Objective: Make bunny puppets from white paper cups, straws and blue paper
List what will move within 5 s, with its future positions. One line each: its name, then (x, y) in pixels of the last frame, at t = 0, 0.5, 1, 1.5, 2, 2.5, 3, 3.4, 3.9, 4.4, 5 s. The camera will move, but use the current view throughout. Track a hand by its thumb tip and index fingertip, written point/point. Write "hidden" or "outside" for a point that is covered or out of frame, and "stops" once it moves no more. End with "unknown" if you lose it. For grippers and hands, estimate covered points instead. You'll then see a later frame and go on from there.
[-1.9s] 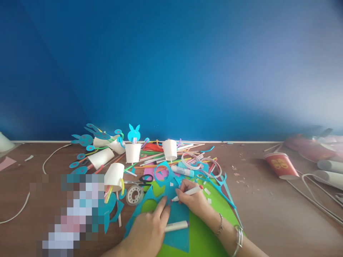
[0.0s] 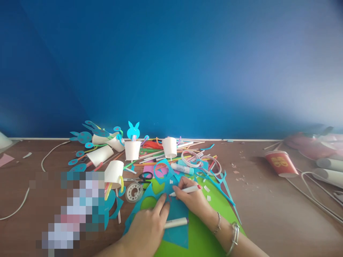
white marker with red end: (185, 191) (187, 192) (187, 192) (187, 192) (187, 192) (191, 186) (200, 180) (189, 189) (186, 191) (185, 192) (183, 189)
left hand: (154, 221)/(169, 204) (153, 222)/(169, 203) (154, 221)/(169, 203) (153, 222)/(168, 203) (153, 221)/(168, 204) (152, 221)/(168, 202) (148, 217)/(166, 199) stops
right hand: (174, 187)/(180, 193) (176, 189)/(183, 194) (176, 190)/(182, 194) (176, 190)/(182, 194) (176, 190)/(182, 194) (180, 181)/(187, 188) (191, 171)/(196, 182) (175, 185)/(183, 189) (176, 190)/(183, 193) (175, 190)/(182, 194) (172, 186)/(180, 191)

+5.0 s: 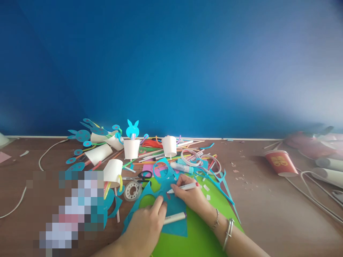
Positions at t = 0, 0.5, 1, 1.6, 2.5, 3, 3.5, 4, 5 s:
white marker with red end: (183, 188) (183, 186) (184, 187) (187, 190) (196, 180) (180, 180) (180, 174) (199, 187) (192, 193)
white marker with purple cap: (173, 218) (172, 218) (172, 218) (172, 218) (156, 193) (153, 181) (152, 183) (149, 181) (142, 191)
large blue paper sheet with cut-outs: (169, 203) (169, 203) (169, 203) (169, 203) (169, 203) (169, 203) (169, 203) (164, 202) (162, 203)
blue paper scrap with round hole: (160, 169) (160, 169) (160, 169) (160, 169) (160, 169) (161, 167) (163, 168) (169, 180) (159, 188)
left hand: (148, 217)/(164, 206) (148, 217)/(164, 206) (148, 217)/(164, 207) (148, 217)/(164, 207) (157, 192)/(161, 193) (138, 195)/(160, 175) (146, 196)/(157, 183) (159, 202)/(163, 192) (156, 213)/(167, 205)
right hand: (172, 185)/(179, 190) (172, 183)/(179, 189) (174, 184)/(180, 189) (178, 187)/(183, 190) (186, 173)/(192, 180) (175, 173)/(170, 170) (175, 174)/(173, 167) (185, 188)/(186, 182) (176, 189)/(183, 194)

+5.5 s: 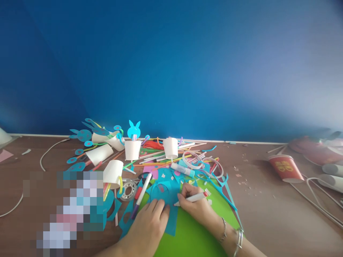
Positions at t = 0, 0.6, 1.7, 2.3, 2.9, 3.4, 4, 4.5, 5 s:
right hand: (179, 195)/(185, 201) (178, 193)/(184, 199) (180, 195)/(186, 200) (179, 196)/(185, 201) (177, 193)/(183, 200) (176, 190)/(182, 197) (176, 188)/(182, 195) (176, 187)/(182, 194) (180, 191)/(185, 196)

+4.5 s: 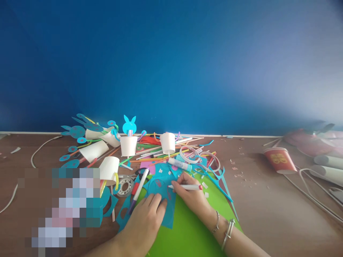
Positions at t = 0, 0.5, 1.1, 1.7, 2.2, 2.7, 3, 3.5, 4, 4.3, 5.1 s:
white marker with red end: (185, 187) (187, 189) (189, 191) (189, 191) (187, 191) (187, 190) (188, 191) (192, 187) (193, 186) (197, 188) (185, 203)
left hand: (150, 212)/(165, 203) (150, 212)/(165, 205) (151, 212)/(165, 205) (151, 211)/(165, 205) (150, 212)/(164, 205) (151, 212)/(165, 204) (151, 211)/(165, 204) (146, 203)/(162, 196) (168, 236)/(169, 225) (178, 242)/(176, 213) (170, 237)/(175, 227)
right hand: (173, 182)/(179, 188) (177, 185)/(182, 190) (179, 189)/(185, 192) (177, 188)/(184, 193) (177, 188)/(183, 193) (176, 187)/(183, 193) (177, 189)/(183, 193) (179, 182)/(185, 188) (180, 180)/(186, 186) (183, 178)/(189, 187) (170, 200)/(176, 202)

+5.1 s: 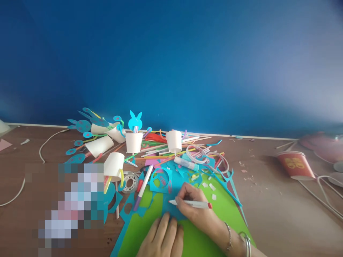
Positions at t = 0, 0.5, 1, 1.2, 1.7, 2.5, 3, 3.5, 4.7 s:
left hand: (175, 238)/(180, 228) (179, 238)/(178, 231) (179, 240)/(178, 231) (178, 241)/(178, 231) (179, 240)/(179, 231) (178, 241)/(179, 232) (178, 240)/(179, 231) (177, 240)/(180, 231) (183, 249)/(179, 232)

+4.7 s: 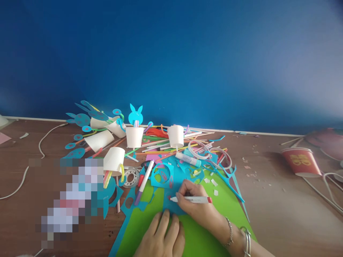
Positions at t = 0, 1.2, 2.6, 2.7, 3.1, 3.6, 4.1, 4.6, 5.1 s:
left hand: (184, 243)/(180, 227) (190, 253)/(181, 226) (190, 249)/(181, 226) (190, 249)/(181, 226) (186, 250)/(181, 226) (183, 246)/(180, 227) (186, 248)/(181, 224) (184, 247)/(180, 227) (184, 246)/(180, 227)

